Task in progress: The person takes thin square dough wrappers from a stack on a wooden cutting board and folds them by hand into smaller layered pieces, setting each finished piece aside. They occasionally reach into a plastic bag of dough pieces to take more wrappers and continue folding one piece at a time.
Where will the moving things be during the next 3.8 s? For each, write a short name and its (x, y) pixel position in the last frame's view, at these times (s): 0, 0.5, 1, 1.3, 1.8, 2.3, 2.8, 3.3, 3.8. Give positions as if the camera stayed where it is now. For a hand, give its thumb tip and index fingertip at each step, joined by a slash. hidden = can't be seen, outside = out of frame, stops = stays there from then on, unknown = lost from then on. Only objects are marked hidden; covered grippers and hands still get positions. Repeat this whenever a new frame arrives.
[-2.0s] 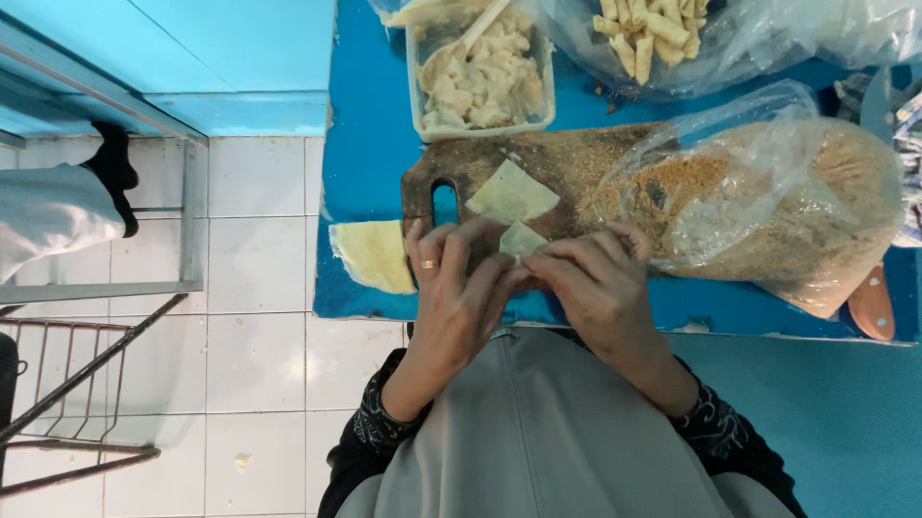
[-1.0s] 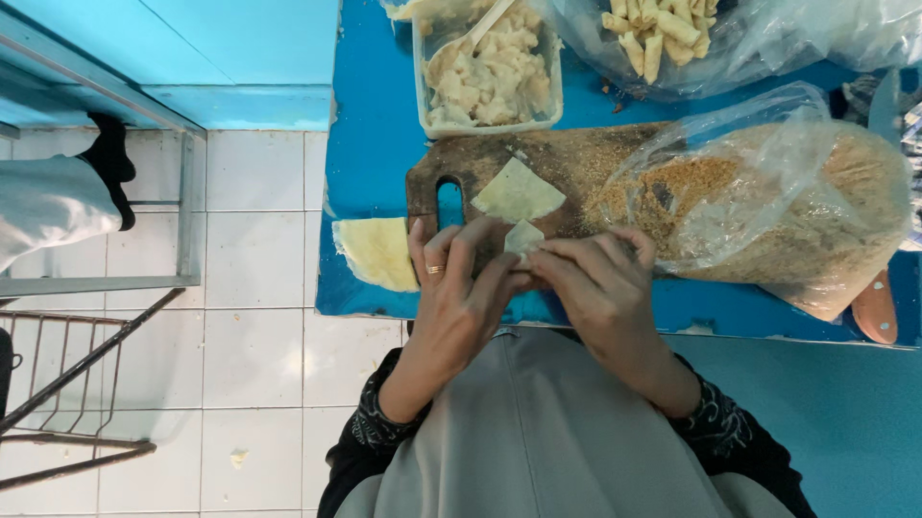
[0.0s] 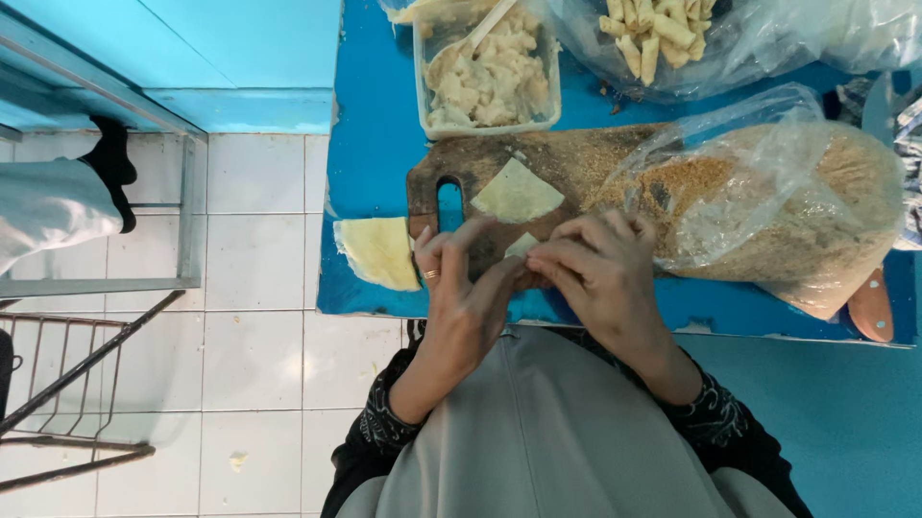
left hand: (513, 273)/(516, 254) (516, 270)/(525, 243) (519, 269)/(526, 243) (513, 272)/(524, 247) (515, 275)/(525, 245) (502, 271)/(519, 242) (515, 237)/(510, 224) (502, 250)/(508, 217) (493, 214)/(491, 201)
right hand: (531, 266)/(534, 255) (550, 237)/(536, 223) (565, 109)/(549, 93) (555, 110)/(554, 114) (566, 252)/(531, 235) (540, 258)/(543, 241) (541, 233)/(542, 212) (536, 270)/(536, 251) (737, 34)/outside

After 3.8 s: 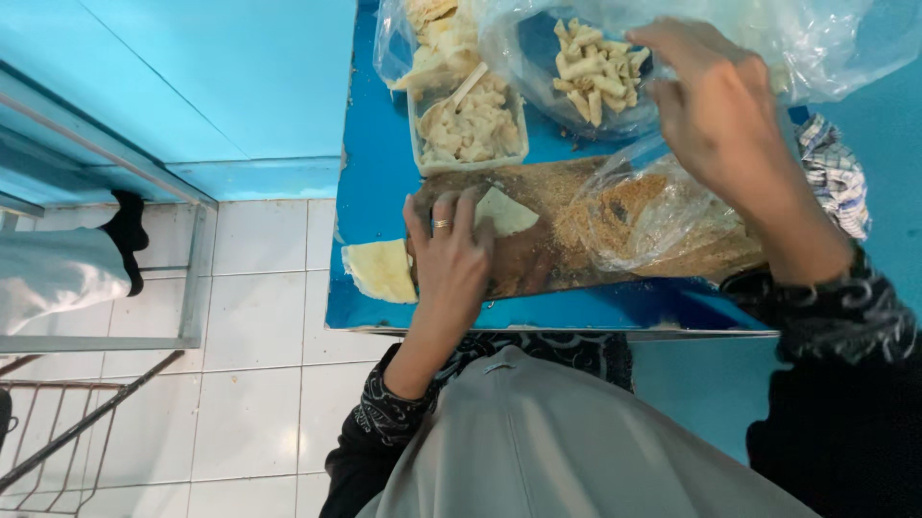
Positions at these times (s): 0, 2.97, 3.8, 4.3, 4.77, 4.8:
clear plastic bag of dough rolls: (594, 66) (648, 19) (627, 31) (630, 45) (610, 73) (610, 73)
left hand: (481, 242)/(478, 231) (500, 50)/outside outside outside (544, 50)/outside (544, 50)/outside
right hand: (658, 84)/(648, 40) outside (591, 134)/(582, 105) (589, 157)/(568, 130) (663, 130)/(641, 88) (678, 139)/(655, 95)

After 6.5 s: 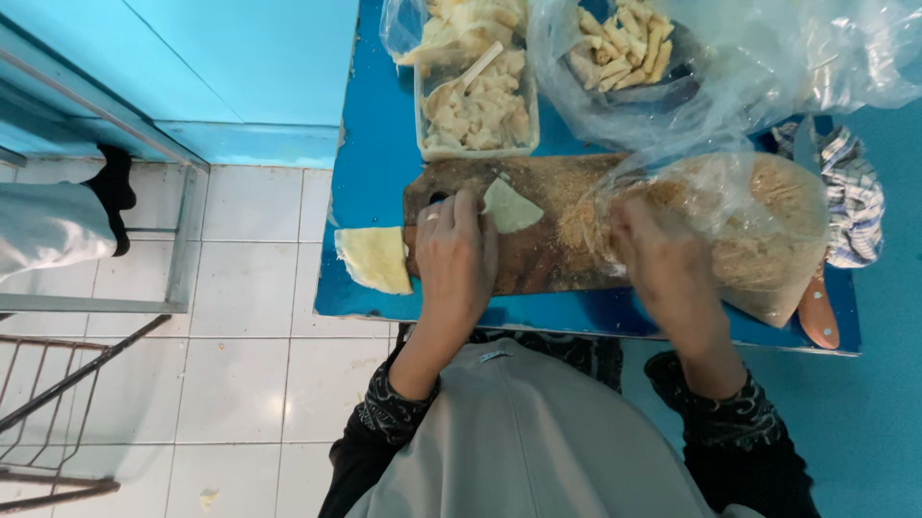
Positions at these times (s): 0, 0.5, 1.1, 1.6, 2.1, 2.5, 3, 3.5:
triangular dough wrapper: (510, 207) (531, 212) (497, 252) (498, 253) (500, 250) (499, 250) (492, 248) (491, 243)
left hand: (486, 215)/(475, 208) (519, 184)/(517, 163) (477, 256)/(476, 241) (472, 256)/(471, 245) (492, 263)/(491, 241) (495, 264)/(491, 251) (498, 266)/(492, 253) (489, 262)/(487, 251)
right hand: (613, 228)/(621, 213) (629, 214)/(638, 194) (521, 249)/(527, 228) (550, 243)/(540, 223) (534, 258)/(525, 241) (531, 263)/(535, 246) (523, 265)/(520, 247) (516, 268)/(511, 249)

